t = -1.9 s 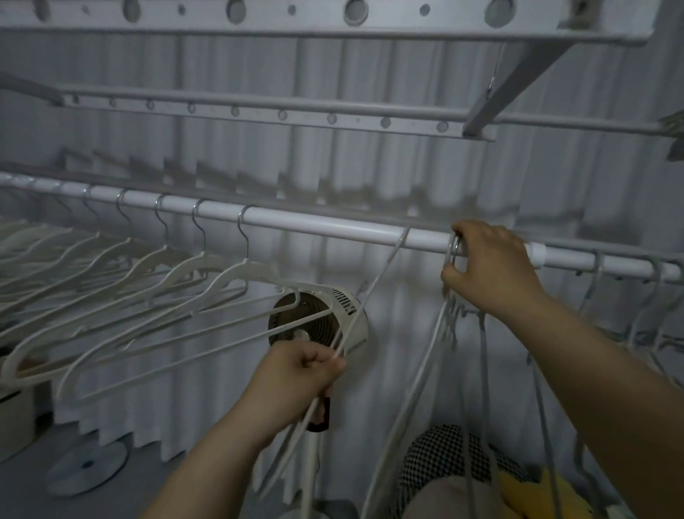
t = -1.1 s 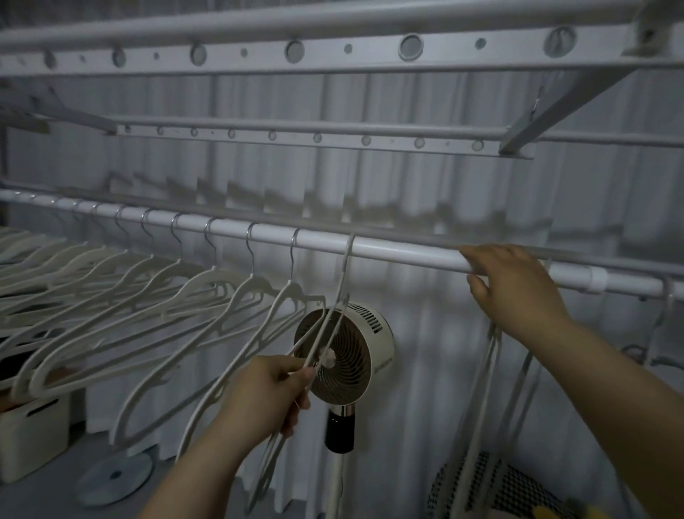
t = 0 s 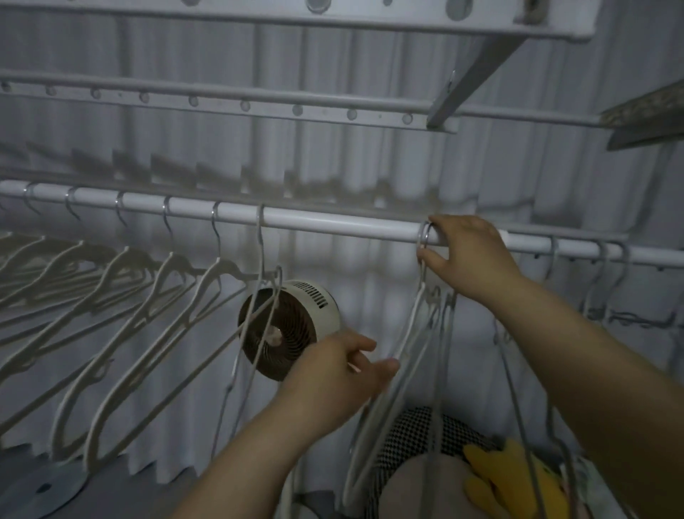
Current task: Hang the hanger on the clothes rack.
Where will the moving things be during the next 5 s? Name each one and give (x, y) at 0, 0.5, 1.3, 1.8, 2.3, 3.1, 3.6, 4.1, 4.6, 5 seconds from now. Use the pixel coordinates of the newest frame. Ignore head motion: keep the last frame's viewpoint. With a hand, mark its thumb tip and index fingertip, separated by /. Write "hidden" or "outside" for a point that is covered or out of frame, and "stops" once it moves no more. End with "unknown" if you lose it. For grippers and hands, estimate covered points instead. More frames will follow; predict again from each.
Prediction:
grey wire hanger: (393, 385) (373, 382) (280, 369) (272, 355) (282, 376) stops
white plastic hanger: (401, 391) (401, 391) (401, 391) (401, 391) (408, 382) (371, 383) (345, 377) (350, 371) (506, 402) (506, 402)
grey wire hanger: (438, 396) (438, 396) (438, 396) (438, 396) (438, 396) (438, 396) (438, 396) (438, 396) (438, 396) (475, 380)
left hand: (392, 350)/(377, 328) (379, 350)/(384, 373) (283, 342)/(294, 363) (273, 311)/(262, 289) (417, 366)/(406, 339) (362, 358)/(372, 347) (343, 352)/(354, 337) (364, 339)/(354, 305) (481, 342)/(456, 297) (436, 375)/(427, 381)
right hand: (417, 249)/(426, 214) (427, 250)/(432, 214) (412, 254)/(420, 221) (408, 250)/(413, 215) (446, 254)/(447, 218) (447, 258)/(447, 218) (434, 258)/(435, 215) (448, 256)/(454, 208) (521, 262)/(516, 226) (516, 263)/(504, 223)

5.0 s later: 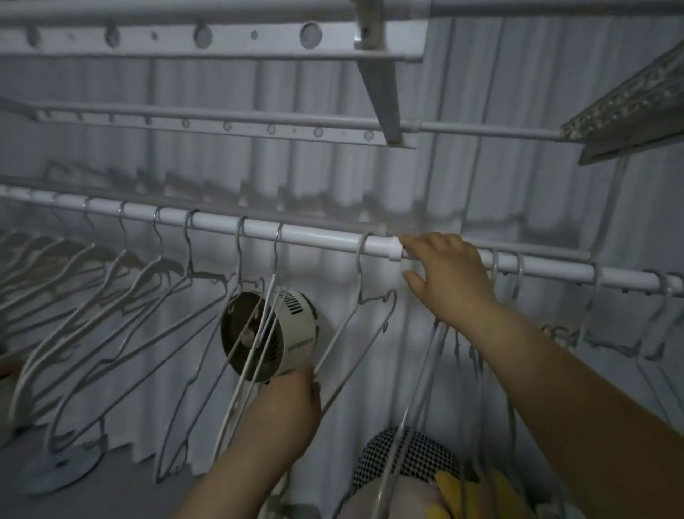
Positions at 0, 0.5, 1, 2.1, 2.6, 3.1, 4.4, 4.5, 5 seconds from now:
grey wire hanger: (331, 375) (293, 368) (289, 365) (275, 388) stops
grey wire hanger: (417, 407) (417, 407) (417, 407) (388, 398) (347, 379) (342, 381) (422, 427) stops
grey wire hanger: hidden hidden hidden (468, 414) (468, 414) (468, 414) (467, 437) (457, 435) (395, 420)
grey wire hanger: hidden hidden hidden hidden hidden hidden (522, 459) (521, 457) (510, 446)
left hand: (314, 370)/(314, 377) (264, 376)/(273, 367) (265, 364)/(269, 353) (385, 373)/(399, 362) (344, 373)/(351, 355) (349, 369)/(344, 347) (487, 397)/(511, 421) (469, 395)/(498, 417) (400, 377)/(425, 388)
right hand: (401, 268)/(397, 229) (395, 269)/(391, 230) (398, 269)/(396, 228) (461, 276)/(462, 242) (451, 277)/(451, 244) (442, 277)/(443, 241) (536, 297)/(536, 246) (516, 294)/(517, 241) (489, 292)/(489, 242)

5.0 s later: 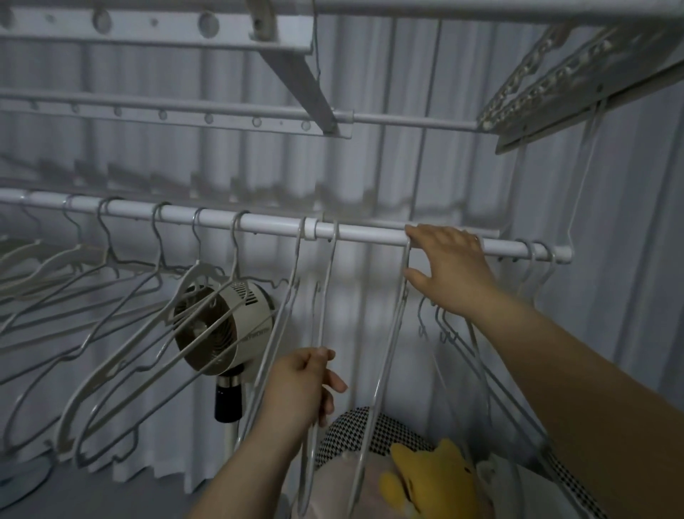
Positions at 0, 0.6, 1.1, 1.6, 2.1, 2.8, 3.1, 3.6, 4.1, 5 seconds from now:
grey wire hanger: (315, 385) (342, 390) (352, 383) (334, 378) stops
grey wire hanger: (383, 385) (383, 385) (383, 385) (397, 399) (394, 395) (410, 398) (410, 398) (410, 398) (410, 398) (378, 385)
grey wire hanger: (465, 391) (465, 391) (465, 391) (465, 391) (465, 391) (465, 391) (501, 395) (466, 395) (442, 388) (392, 374)
left hand: (320, 346)/(338, 353) (345, 349)/(364, 357) (355, 344)/(358, 342) (425, 357)/(404, 326) (407, 365)/(395, 385) (397, 266)/(394, 268) (371, 236)/(360, 227) (358, 234)/(358, 224) (353, 241)/(349, 224) (299, 222)/(310, 214)
right hand: (402, 266)/(403, 221) (412, 267)/(414, 220) (427, 264)/(433, 217) (487, 267)/(495, 229) (481, 264)/(484, 224) (503, 324)/(506, 299) (482, 337)/(491, 314) (467, 342)/(473, 307) (443, 340)/(448, 307) (383, 305)/(401, 281)

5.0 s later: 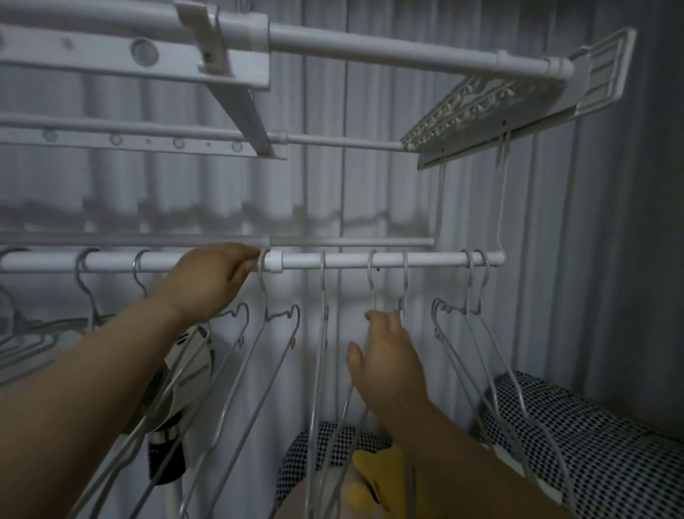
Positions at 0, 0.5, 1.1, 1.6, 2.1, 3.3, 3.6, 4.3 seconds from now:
grey wire hanger: (317, 412) (317, 412) (317, 412) (317, 412) (303, 407) (287, 402) stops
grey wire hanger: (351, 407) (348, 413) (353, 415) (350, 416) (327, 412) (327, 406) (335, 402) (335, 402)
grey wire hanger: (406, 412) (406, 412) (406, 412) (406, 412) (406, 412) (406, 412) (406, 412) (395, 402)
left hand: (256, 259)/(261, 246) (250, 259)/(259, 244) (244, 263)/(247, 249) (234, 260)/(246, 244) (240, 257)/(250, 244) (244, 259)/(251, 249) stops
right hand: (349, 329)/(361, 302) (340, 352)/(385, 317) (346, 347)/(351, 317) (334, 344)/(358, 315) (306, 284)/(315, 276) (310, 274)/(319, 268) (402, 296)/(421, 291) (390, 332)/(395, 302)

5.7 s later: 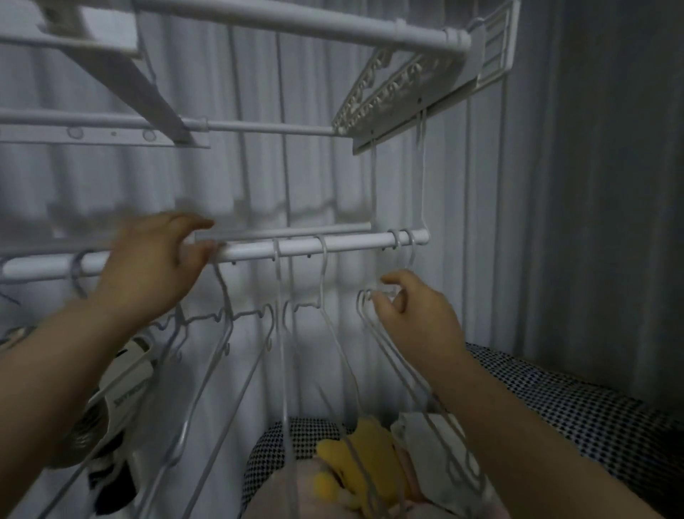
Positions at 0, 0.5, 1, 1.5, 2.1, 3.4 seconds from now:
grey wire hanger: (411, 385) (434, 368) (405, 369) (368, 374) stops
grey wire hanger: (427, 385) (427, 385) (427, 385) (427, 385) (427, 385) (410, 371)
left hand: (216, 239)/(202, 230) (314, 254)/(298, 230) (318, 259)/(302, 230) (304, 257)/(299, 227) stops
right hand: (376, 286)/(377, 270) (396, 305)/(405, 290) (384, 322)/(400, 298) (358, 365)/(365, 339) (363, 301)/(380, 271) (390, 320)/(392, 303)

